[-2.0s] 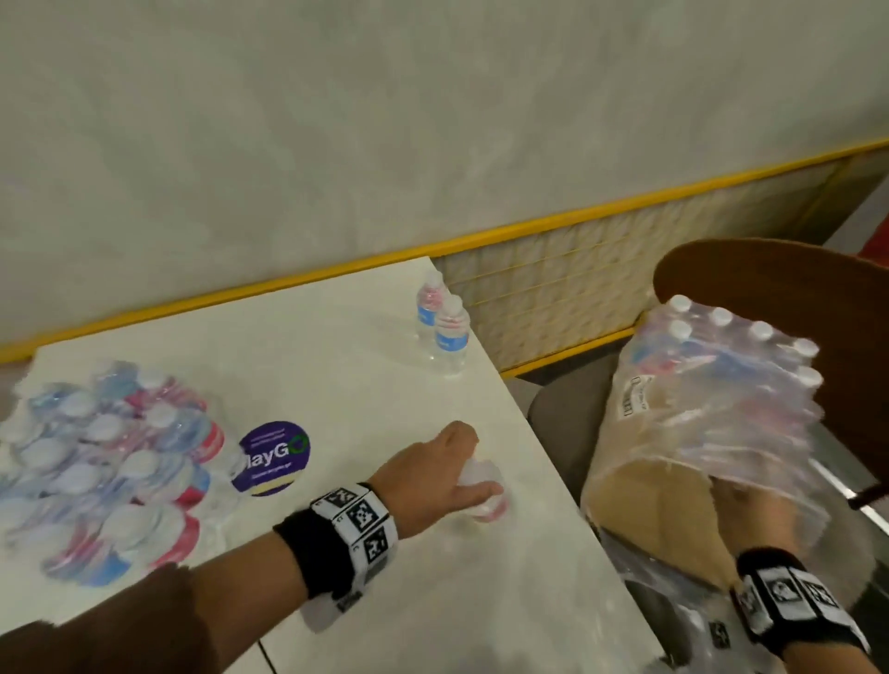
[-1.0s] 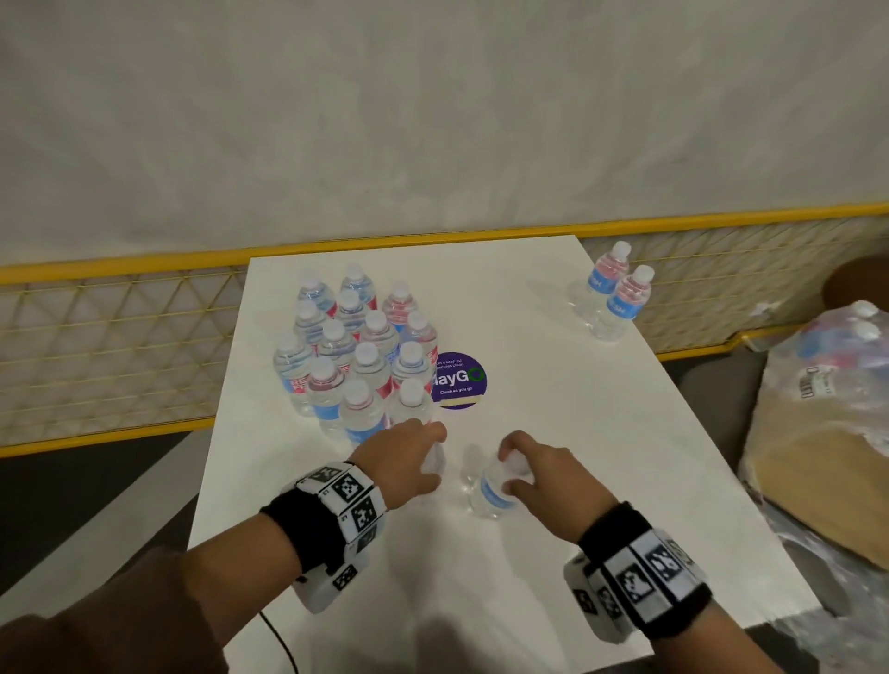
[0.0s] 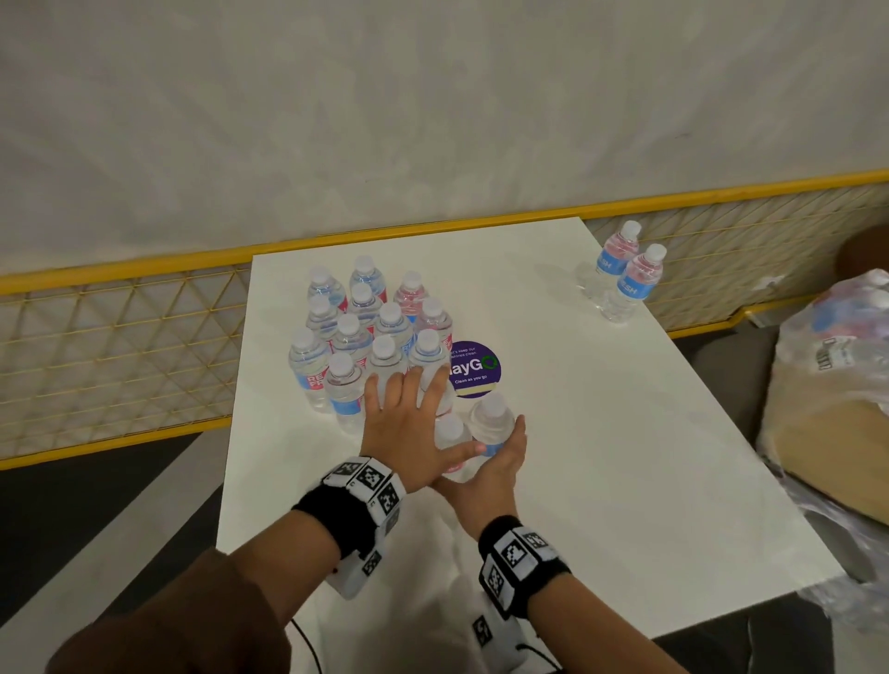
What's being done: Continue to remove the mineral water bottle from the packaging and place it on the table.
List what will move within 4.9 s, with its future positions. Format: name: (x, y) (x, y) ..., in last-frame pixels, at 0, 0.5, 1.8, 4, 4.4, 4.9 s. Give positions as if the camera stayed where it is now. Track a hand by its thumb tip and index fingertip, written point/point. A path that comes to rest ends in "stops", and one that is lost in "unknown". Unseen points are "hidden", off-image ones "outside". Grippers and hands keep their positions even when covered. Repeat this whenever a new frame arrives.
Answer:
small water bottle: (451, 442) (465, 423) (491, 362) hidden hidden hidden
small water bottle: (490, 424) (493, 400) (469, 314) stops
small water bottle: hidden hidden hidden (868, 390) (833, 401) (812, 398)
clear plastic bottle packaging with cardboard base: (833, 403) (833, 403) (833, 403) outside outside outside
left hand: (487, 442)/(443, 374) (459, 453)/(456, 402) (500, 365)/(494, 315) (875, 430)/(871, 379) (885, 415)/(868, 384) (862, 403)/(829, 392)
right hand: (417, 476)/(517, 415) (474, 438)/(504, 390) (497, 361)/(497, 333) (874, 393)/(864, 384) (868, 388)/(846, 373) outside

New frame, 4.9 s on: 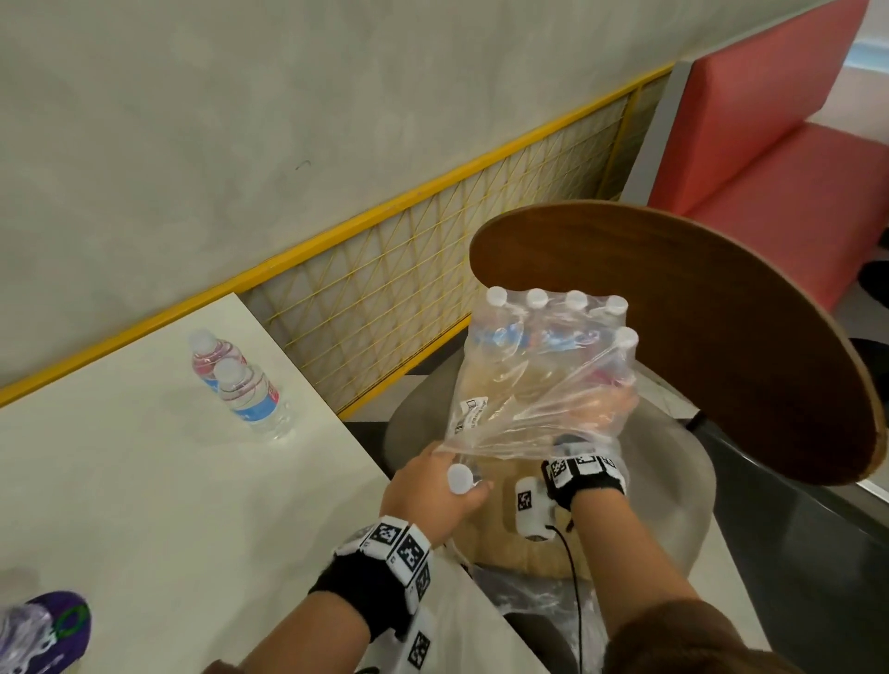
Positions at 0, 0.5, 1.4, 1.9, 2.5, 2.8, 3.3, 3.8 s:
small water bottle: (460, 481) (461, 477) outside outside outside outside outside hidden
small water bottle: (613, 370) (588, 402) outside outside outside outside outside outside
clear plastic bottle packaging with cardboard base: (542, 410) (540, 418) (387, 586) stops
left hand: (494, 478)/(474, 464) (494, 478)/(474, 462) outside outside outside outside outside outside
right hand: (548, 456)/(553, 425) (583, 465)/(596, 422) outside outside outside outside outside outside

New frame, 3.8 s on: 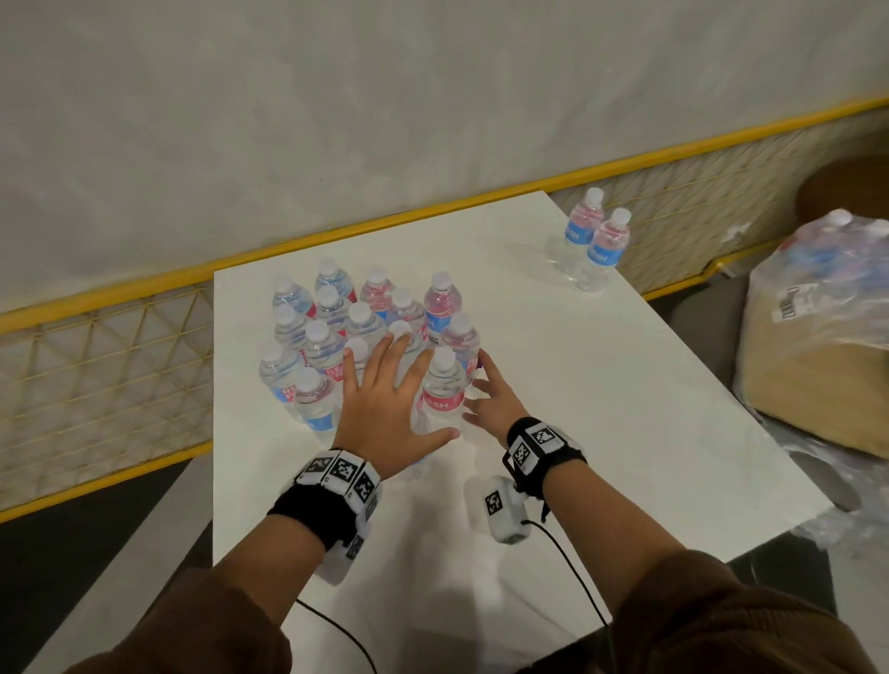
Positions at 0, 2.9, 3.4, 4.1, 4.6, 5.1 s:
small water bottle: hidden (814, 341) (831, 332) (679, 376) (493, 437) (465, 431)
small water bottle: outside outside (872, 298) (791, 374) (531, 444) (516, 449)
clear plastic bottle packaging with cardboard base: (817, 341) (845, 327) (829, 331) (808, 338) stops
left hand: (457, 431)/(427, 356) (860, 333)/(832, 317) (869, 333)/(836, 319) (708, 361)/(671, 362) (510, 408)/(485, 390) (479, 361)/(475, 305)
right hand: (469, 406)/(474, 349) (868, 314)/(864, 304) unknown

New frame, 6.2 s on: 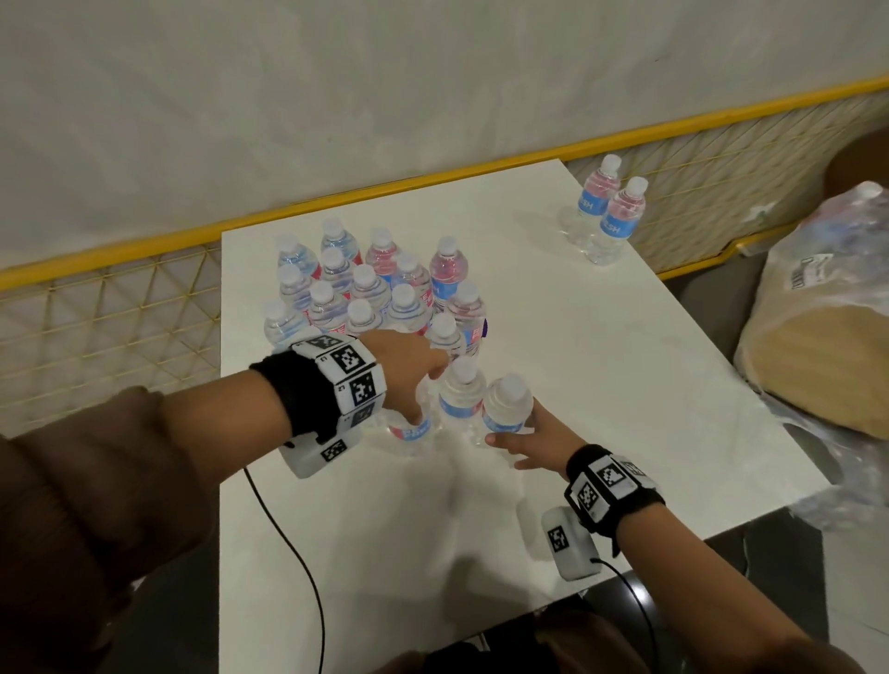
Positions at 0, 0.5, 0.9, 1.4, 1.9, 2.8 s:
small water bottle: (411, 421) (395, 438) (385, 440) stops
small water bottle: (461, 392) (441, 397) (427, 406) (409, 401) stops
small water bottle: (504, 410) (485, 418) (468, 417) (455, 419) stops
left hand: (421, 424)/(436, 376) (381, 453)/(408, 404) (428, 379)/(447, 371) (494, 289)/(502, 259) (451, 292)/(469, 302) (446, 251)/(448, 252)
right hand: (487, 437)/(503, 393) (466, 448)/(483, 396) (451, 451)/(466, 395) (461, 480)/(478, 470) (448, 448)/(456, 396) (444, 345)/(446, 320)

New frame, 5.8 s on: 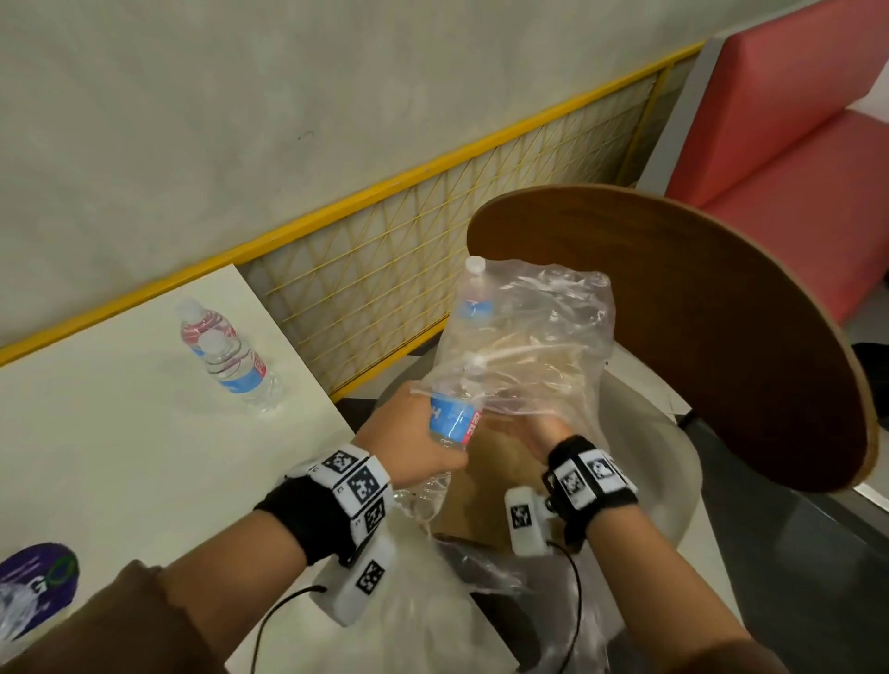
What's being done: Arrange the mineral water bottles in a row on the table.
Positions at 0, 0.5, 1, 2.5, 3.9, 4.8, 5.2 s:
small water bottle: (451, 421) (433, 430) (444, 444) outside (132, 672) (258, 433) (268, 408)
small water bottle: (475, 297) (482, 367) (489, 437) outside (250, 604) (326, 437) (331, 433)
clear plastic bottle packaging with cardboard base: (521, 389) (519, 385) (517, 382) (514, 411) stops
left hand: (470, 456)/(453, 433) (447, 461)/(438, 399) (455, 481)/(455, 411) outside (132, 666)/(160, 602) (262, 468)/(239, 438) (287, 441)/(253, 422)

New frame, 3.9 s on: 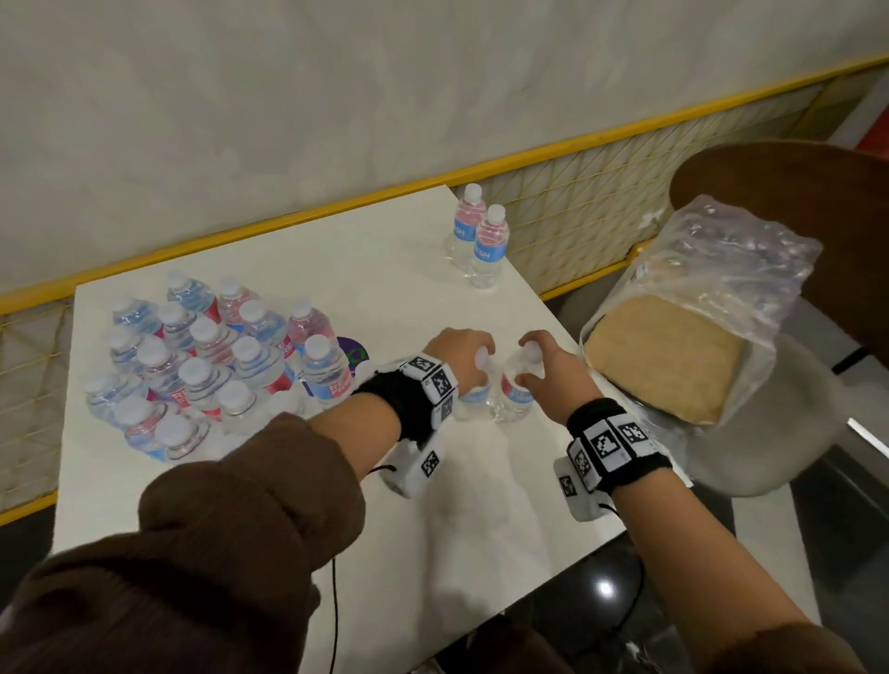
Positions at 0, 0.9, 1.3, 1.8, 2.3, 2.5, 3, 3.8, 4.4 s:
small water bottle: (475, 384) (501, 291) (503, 279) (508, 273) stops
small water bottle: (518, 384) (542, 305) (540, 306) (541, 300) (540, 302) (541, 301) (540, 301) (531, 295) (531, 296)
left hand: (484, 375)/(490, 350) (504, 314)/(483, 294) (517, 304)/(486, 289) (507, 300)/(492, 287) (507, 297)/(488, 283) (510, 306)/(485, 289) (509, 303)/(485, 288) (503, 301)/(481, 287) (502, 309)/(474, 293)
right hand: (523, 376)/(524, 345) (528, 325)/(549, 300) (525, 329)/(547, 303) (525, 321)/(551, 299) (521, 327)/(543, 305) (521, 329)/(547, 306) (525, 327)/(548, 309) (525, 319)/(543, 300) (522, 327)/(546, 305)

